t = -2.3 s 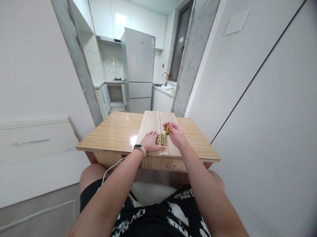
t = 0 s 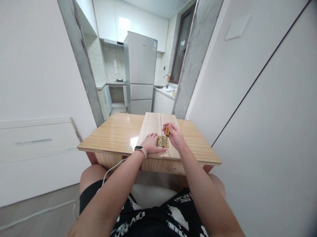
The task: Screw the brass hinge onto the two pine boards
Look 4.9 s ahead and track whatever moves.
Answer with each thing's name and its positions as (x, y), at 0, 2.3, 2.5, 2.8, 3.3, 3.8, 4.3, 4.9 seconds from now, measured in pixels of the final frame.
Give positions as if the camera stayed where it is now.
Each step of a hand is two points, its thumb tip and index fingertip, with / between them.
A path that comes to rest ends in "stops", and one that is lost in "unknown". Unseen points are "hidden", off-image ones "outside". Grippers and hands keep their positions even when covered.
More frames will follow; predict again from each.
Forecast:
right hand: (169, 124)/(164, 126) (165, 118)/(170, 130) (169, 117)/(168, 129) (168, 121)/(166, 128) (173, 125)/(168, 127) (172, 125)/(167, 127) (170, 128)/(168, 128) (173, 127)/(169, 129)

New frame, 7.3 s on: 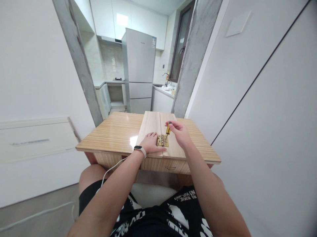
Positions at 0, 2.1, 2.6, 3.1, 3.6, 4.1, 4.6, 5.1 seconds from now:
yellow and black screwdriver: (168, 132) hidden hidden hidden hidden (206, 141) stops
two pine boards joined by a brass hinge: (160, 130) (162, 131) (163, 124) (167, 112) (170, 102) (175, 98) (176, 103) (174, 99)
left hand: (166, 150)/(160, 137) (150, 133)/(146, 134) (149, 129)/(145, 127) (148, 123)/(145, 117) (153, 121)/(148, 116) (155, 120)/(151, 116) (149, 122)/(144, 112) (148, 120)/(143, 112)
right hand: (169, 124)/(167, 123) (175, 135)/(176, 137) (179, 134)/(180, 132) (186, 128)/(188, 122) (181, 124)/(187, 121) (182, 125)/(188, 123) (193, 129)/(198, 121) (190, 126)/(195, 119)

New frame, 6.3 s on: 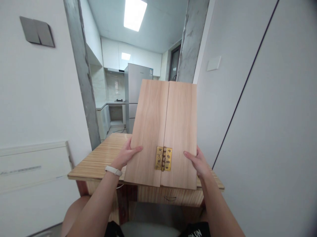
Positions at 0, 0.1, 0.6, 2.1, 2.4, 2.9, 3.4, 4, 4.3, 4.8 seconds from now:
yellow and black screwdriver: (196, 168) (196, 168) (196, 168) (196, 168) (196, 168) (196, 168) (196, 168) (190, 160) (175, 165) (186, 166)
two pine boards joined by a brass hinge: (165, 130) (166, 131) (164, 126) (158, 152) (158, 154) (157, 155) (157, 154) (158, 155) (157, 154) (165, 155)
left hand: (142, 146)/(139, 136) (142, 146)/(139, 136) (148, 144)/(143, 139) (144, 156)/(143, 150) (144, 158)/(142, 152) (143, 159)/(141, 153) unknown
right hand: (185, 152)/(187, 143) (186, 152)/(188, 143) (176, 146)/(181, 142) (175, 158)/(176, 155) (174, 160)/(174, 156) (175, 158)/(177, 160) (179, 158)/(181, 160) (189, 161)/(192, 161) (177, 164)/(177, 164) (187, 167)/(184, 164)

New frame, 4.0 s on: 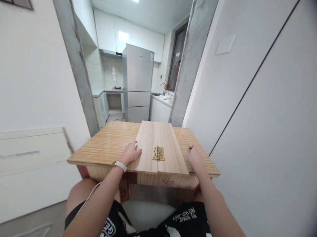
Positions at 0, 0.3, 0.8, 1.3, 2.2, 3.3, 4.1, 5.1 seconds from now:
yellow and black screwdriver: (191, 149) (176, 153) (186, 154) (206, 155) (215, 153) (192, 150) (175, 144) (155, 132)
two pine boards joined by a brass hinge: (158, 143) (157, 143) (164, 144) (179, 144) (184, 145) (167, 142) (152, 140) (152, 141)
left hand: (140, 149)/(137, 142) (141, 150)/(139, 143) (150, 152)/(147, 144) (166, 153)/(165, 145) (170, 151)/(169, 146) (151, 146)/(149, 142) (139, 144)/(141, 141) (145, 144)/(148, 143)
right hand: (188, 149)/(191, 150) (176, 152)/(176, 152) (186, 155)/(183, 152) (204, 155)/(201, 153) (210, 152)/(208, 154) (188, 149)/(187, 153) (172, 144)/(175, 147) (162, 121)/(160, 129)

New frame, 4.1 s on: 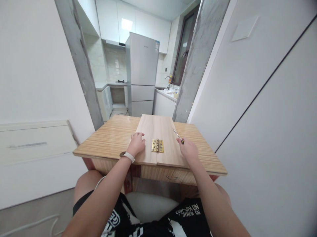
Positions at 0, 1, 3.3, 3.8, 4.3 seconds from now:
yellow and black screwdriver: (182, 140) (164, 128) hidden (154, 132) (156, 130)
left hand: (144, 139)/(145, 136) (149, 139)/(152, 138) (149, 140)/(152, 139) (154, 134)/(152, 126) (157, 127)/(161, 121)
right hand: (178, 140)/(180, 143) (169, 116)/(166, 124) unknown

